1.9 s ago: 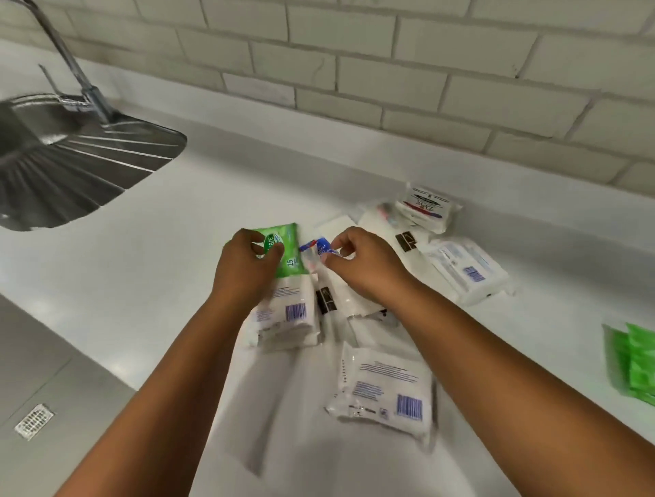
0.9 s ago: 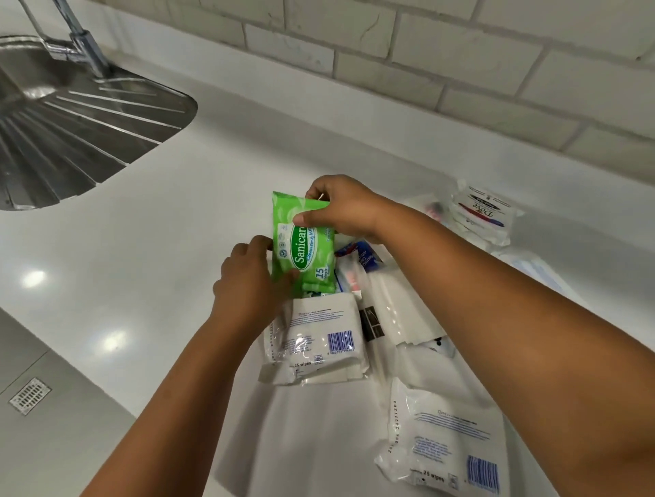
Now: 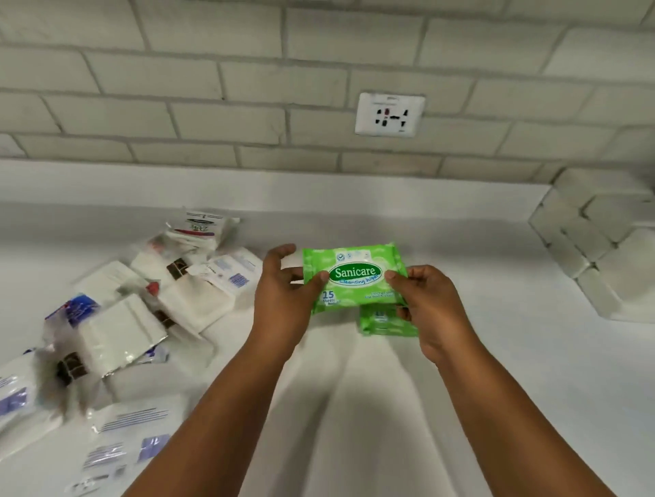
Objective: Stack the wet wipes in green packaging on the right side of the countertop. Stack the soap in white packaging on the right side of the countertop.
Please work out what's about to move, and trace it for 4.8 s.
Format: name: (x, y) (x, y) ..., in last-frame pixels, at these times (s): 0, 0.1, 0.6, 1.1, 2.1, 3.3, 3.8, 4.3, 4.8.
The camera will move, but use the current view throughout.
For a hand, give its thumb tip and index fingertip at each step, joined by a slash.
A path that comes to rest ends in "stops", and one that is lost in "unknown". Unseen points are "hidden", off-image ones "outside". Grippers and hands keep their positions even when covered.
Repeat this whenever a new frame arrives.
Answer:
green Sanicare wet wipes pack: (354, 276) (389, 279) (410, 293) (409, 293) (483, 236) (509, 217) stops
stack of green Sanicare wet wipes packs: (387, 321) (387, 321) (387, 321) (401, 327) (477, 262) (507, 238) stops
left hand: (326, 271)/(298, 247) (364, 274)/(341, 254) (383, 282)/(371, 272) (390, 334)/(396, 291) (471, 262)/(474, 233) (501, 240)/(504, 213) (502, 218)/(493, 223) (500, 219)/(498, 237) (428, 250)/(423, 254)
right hand: (387, 271)/(394, 276) (421, 277)/(428, 283) (440, 298)/(448, 299) (432, 341)/(432, 302) (506, 270)/(505, 240) (532, 248)/(532, 218) (528, 244)/(552, 233) (530, 247)/(551, 234) (444, 270)/(447, 253)

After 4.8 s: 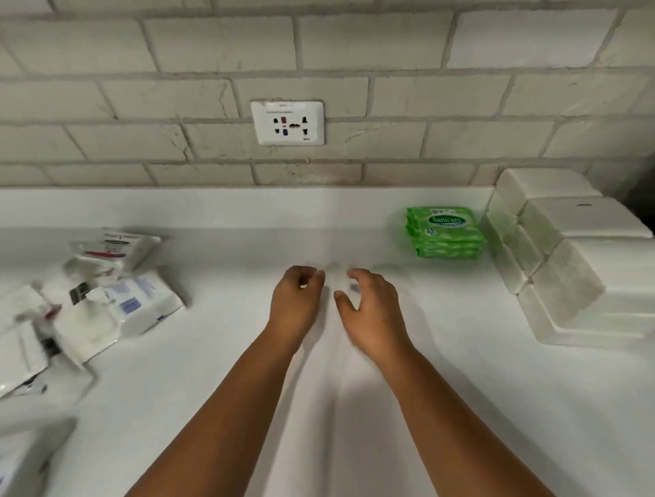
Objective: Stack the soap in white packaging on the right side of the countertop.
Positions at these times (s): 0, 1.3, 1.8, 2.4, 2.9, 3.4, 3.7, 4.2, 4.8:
white Dove soap pack: (138, 300) (142, 297) (246, 308) (284, 319) (286, 317) (325, 279) (346, 255) (363, 234) (362, 228)
left hand: (319, 270)/(319, 273) (108, 298)/(102, 258) (214, 301)/(209, 311) (267, 277)/(267, 266) (278, 345)/(265, 310) (300, 296)/(304, 282) (322, 272)/(328, 256) (344, 248)/(347, 234) (324, 236)/(319, 218)
right hand: (337, 291)/(348, 271) (147, 292)/(151, 294) (253, 309)/(266, 324) (268, 324)/(278, 301) (291, 338)/(294, 320) (343, 303)/(337, 283) (363, 278)/(358, 261) (378, 251)/(375, 237) (346, 248)/(352, 228)

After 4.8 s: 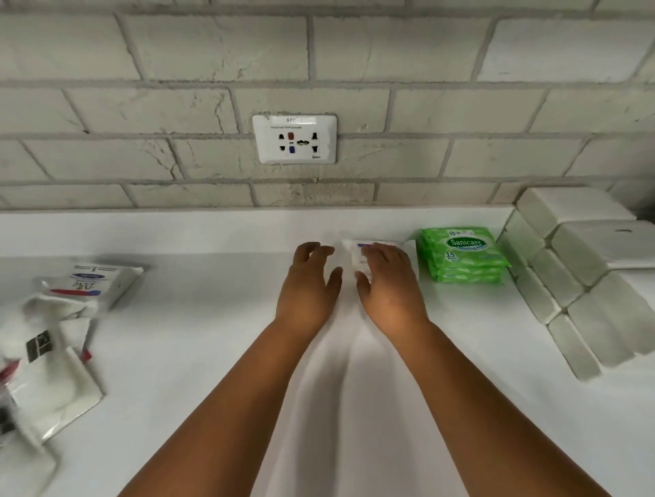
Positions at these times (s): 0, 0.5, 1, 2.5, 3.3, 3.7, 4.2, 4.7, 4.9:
white Dove soap pack: (379, 256) (376, 271) stops
white Dove soap pack: (92, 284) (92, 284) (103, 287) (213, 317) (362, 262) (376, 243) (379, 241) (385, 241) (384, 250)
left hand: (338, 268)/(331, 246) (154, 275)/(145, 260) (60, 285)/(48, 283) (168, 323)/(159, 340) (338, 266)/(339, 276) (359, 242)/(358, 252) (363, 240)/(357, 247) (335, 244)/(324, 256) (279, 270)/(268, 272)
right hand: (362, 279)/(367, 256) (185, 290)/(201, 259) (95, 287)/(102, 269) (216, 308)/(233, 319) (381, 270)/(390, 260) (396, 247)/(400, 237) (378, 260)/(383, 252) (351, 272)/(360, 253) (283, 308)/(295, 278)

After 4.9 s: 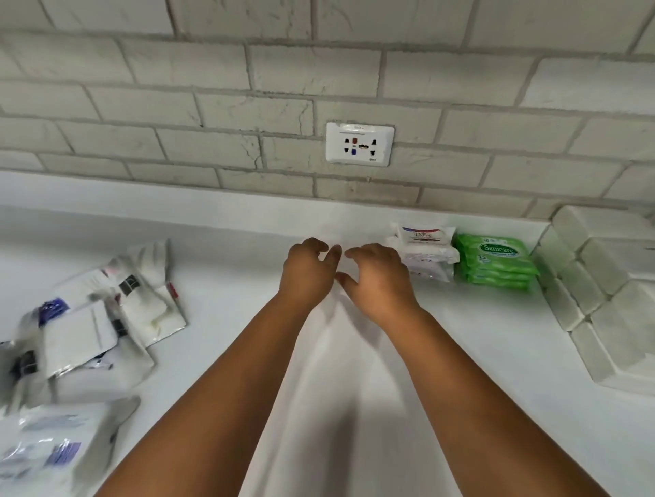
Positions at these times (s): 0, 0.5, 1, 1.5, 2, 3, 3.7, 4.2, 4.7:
white Dove soap pack: outside outside (39, 371) (36, 368) (68, 312) (413, 283) (427, 228) (430, 231) (433, 230)
left hand: (337, 243)/(327, 246) (133, 282)/(136, 285) outside outside outside (386, 282)/(380, 274) (414, 227)/(405, 229) (413, 264)/(402, 251) (411, 253)/(399, 250)
right hand: (337, 273)/(348, 253) (134, 318)/(153, 289) outside outside (1, 320)/outside (430, 286)/(432, 281) (443, 226)/(457, 226) (431, 250)/(426, 229) (431, 247)/(427, 230)

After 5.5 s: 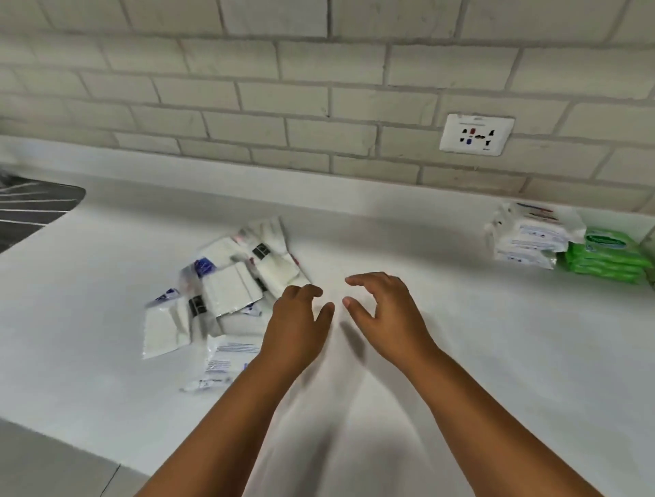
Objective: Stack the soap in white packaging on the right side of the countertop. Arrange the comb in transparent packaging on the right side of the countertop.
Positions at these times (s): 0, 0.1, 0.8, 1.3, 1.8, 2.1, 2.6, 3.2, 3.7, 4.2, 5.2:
white Dove soap pack: (227, 362) (227, 362) (247, 367) (260, 334) (341, 329) (429, 304) (552, 208) (537, 202) (534, 200) (540, 202) (540, 202)
left hand: (331, 303)/(321, 289) (295, 314)/(287, 299) (248, 391)/(261, 326) (240, 344)/(253, 302) (316, 323)/(326, 315) (409, 297)/(411, 291) (525, 202)/(524, 210) (525, 194)/(517, 203) (520, 179)/(502, 191) (443, 207)/(434, 219) (245, 266)/(245, 265)
right hand: (345, 298)/(345, 280) (306, 320)/(309, 300) (268, 359)/(263, 362) (277, 347)/(264, 358) (351, 339)/(352, 335) (447, 312)/(443, 309) (580, 210)/(576, 221) (572, 192)/(568, 219) (572, 193)/(590, 184) (466, 224)/(472, 207) (266, 260)/(276, 251)

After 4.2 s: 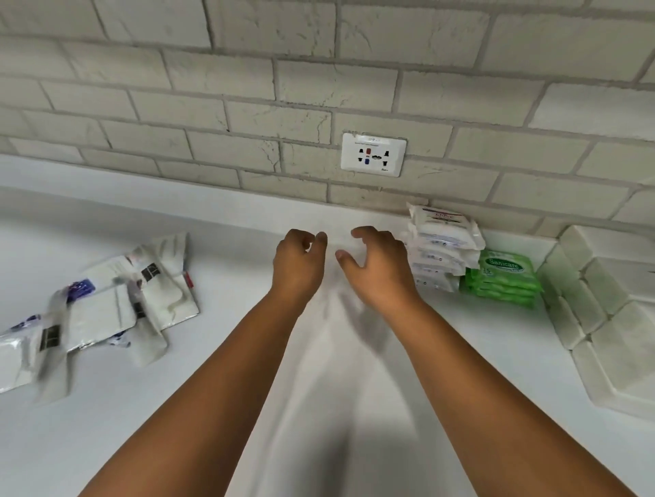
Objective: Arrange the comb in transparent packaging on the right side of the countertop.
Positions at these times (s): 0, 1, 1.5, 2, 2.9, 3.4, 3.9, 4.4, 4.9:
comb in clear sleeve with black label: (150, 273) (150, 273) (149, 273) (220, 317) (221, 328) (221, 328) (234, 329) (307, 305) (377, 284)
comb in clear sleeve with black label: (139, 310) (139, 310) (139, 310) (139, 310) (138, 314) (168, 318) (200, 305) (271, 296) (346, 280)
left hand: (320, 230)/(317, 241) (117, 290)/(121, 288) (134, 278)/(136, 274) (216, 322)/(216, 310) (121, 329)/(124, 333) (163, 324)/(162, 343) (195, 313)/(187, 318) (269, 305)/(258, 305) (348, 288)/(341, 278)
right hand: (341, 249)/(354, 230) (146, 283)/(164, 272) (154, 284)/(164, 288) (216, 335)/(219, 343) (140, 334)/(160, 333) (162, 344)/(161, 352) (228, 334)/(244, 338) (305, 315)/(310, 330) (380, 291)/(379, 300)

